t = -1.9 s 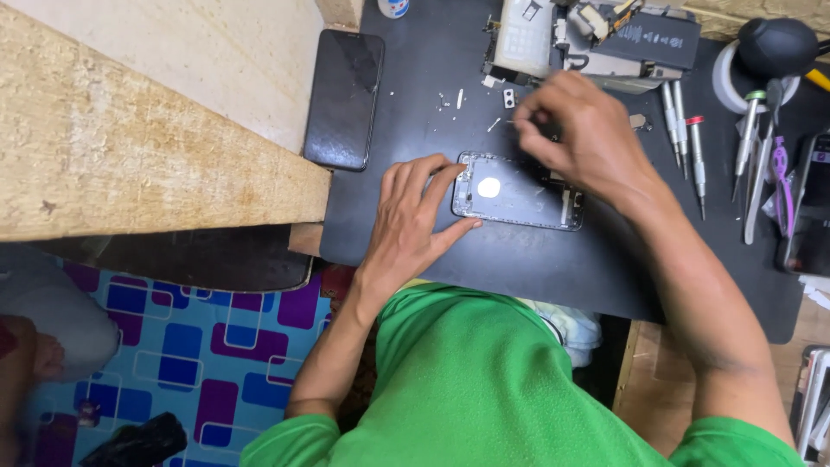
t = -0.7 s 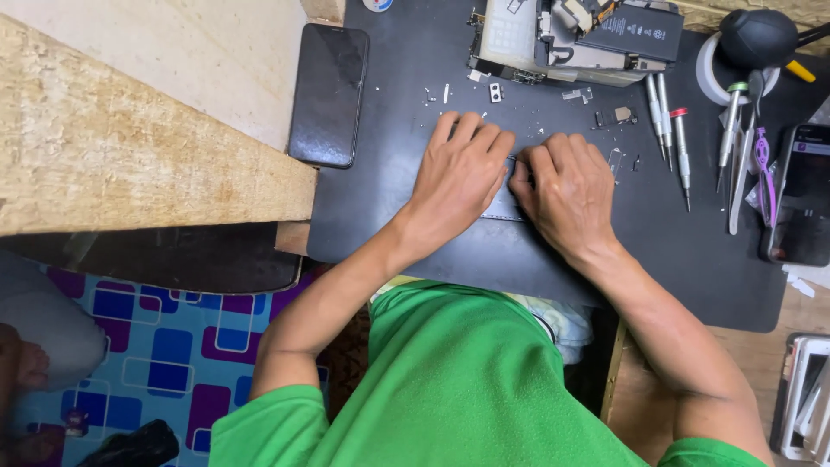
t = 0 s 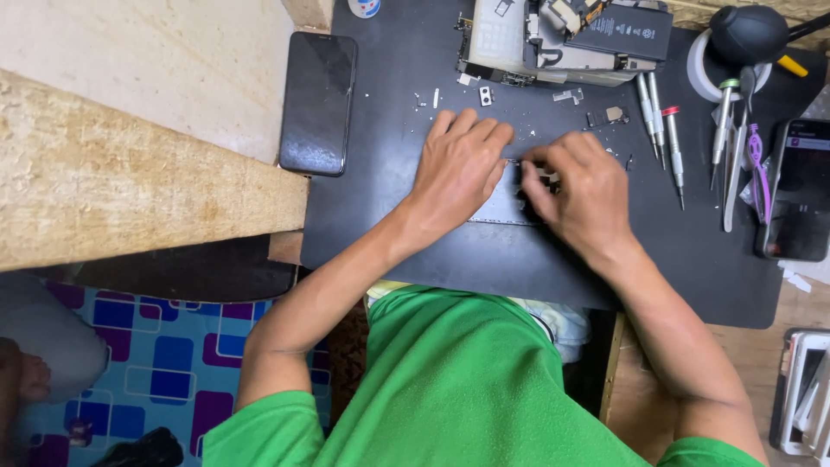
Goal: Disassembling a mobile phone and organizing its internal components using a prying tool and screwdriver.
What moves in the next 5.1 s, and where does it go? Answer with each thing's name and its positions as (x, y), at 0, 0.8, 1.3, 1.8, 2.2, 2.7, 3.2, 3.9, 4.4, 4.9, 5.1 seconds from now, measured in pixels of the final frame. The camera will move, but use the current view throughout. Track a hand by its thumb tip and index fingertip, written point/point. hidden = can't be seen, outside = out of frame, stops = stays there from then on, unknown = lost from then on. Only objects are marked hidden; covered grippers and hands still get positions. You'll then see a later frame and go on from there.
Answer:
open gray phone housing: (507, 193) (508, 194) (500, 222) (480, 212) (476, 208) (463, 209) (460, 207) stops
red-capped precision screwdriver: (676, 154) (676, 154) (676, 154) (676, 154) (683, 136) (558, 96) (499, 111) (502, 116) (485, 146) (493, 129) (494, 139)
left hand: (496, 159)/(506, 142) (502, 160)/(507, 147) (479, 194)/(477, 189) (444, 192)/(447, 186) (444, 184)/(443, 180) (438, 183)/(437, 181) stops
right hand: (528, 162)/(532, 164) (526, 163)/(529, 159) (612, 208)/(623, 185) (700, 162)/(704, 148) (683, 153)/(691, 146) (527, 112)/(552, 84) (485, 119)/(498, 102) (489, 124)/(505, 106) (466, 144)/(479, 140) (464, 131)/(491, 121) (459, 139)/(482, 132)

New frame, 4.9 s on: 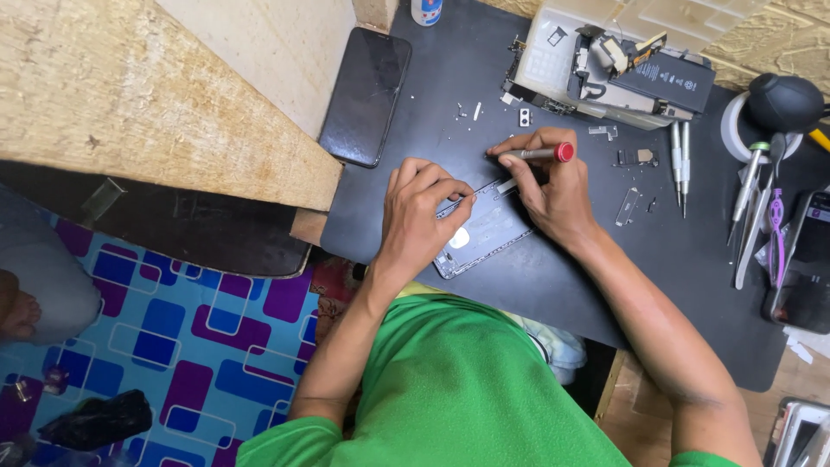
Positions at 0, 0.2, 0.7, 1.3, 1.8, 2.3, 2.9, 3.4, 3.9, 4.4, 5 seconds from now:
red-capped precision screwdriver: (533, 154) (532, 164) (528, 184) (563, 145) (556, 131) (549, 135) (550, 133) (557, 134) (560, 136) (572, 139) (589, 190)
right hand: (504, 154)/(531, 148) (498, 160)/(520, 157) (491, 176)/(501, 165) (528, 153)/(560, 97) (527, 140)/(594, 94) (525, 140)/(591, 96) (526, 138)/(592, 95) (532, 135)/(598, 93) (535, 137)/(602, 96) (545, 138)/(612, 101) (590, 186)/(623, 180)

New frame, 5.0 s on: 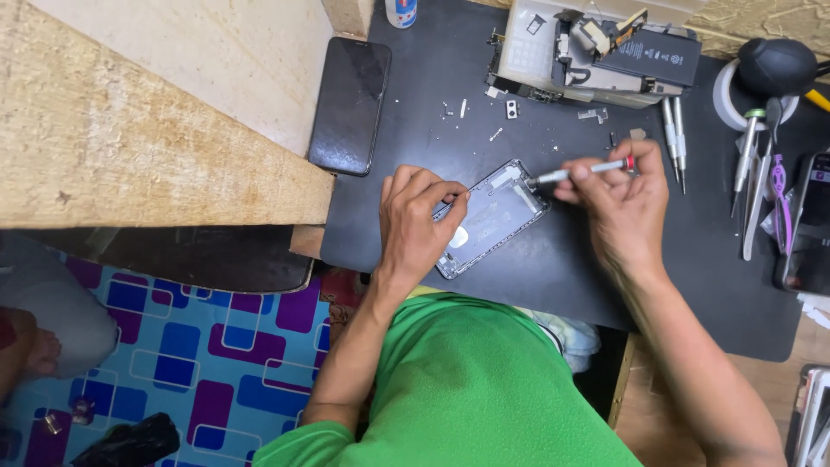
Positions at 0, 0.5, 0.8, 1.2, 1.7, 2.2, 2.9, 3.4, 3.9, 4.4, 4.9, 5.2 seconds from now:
red-capped precision screwdriver: (581, 171) (571, 239) (527, 231) (518, 229) stops
right hand: (582, 166)/(617, 156) (567, 237)/(575, 229) (526, 230)/(523, 219) (522, 229)/(518, 218) (520, 228)/(518, 217) (520, 228)/(518, 217) (516, 228)/(517, 221) (511, 228)/(518, 222) stops

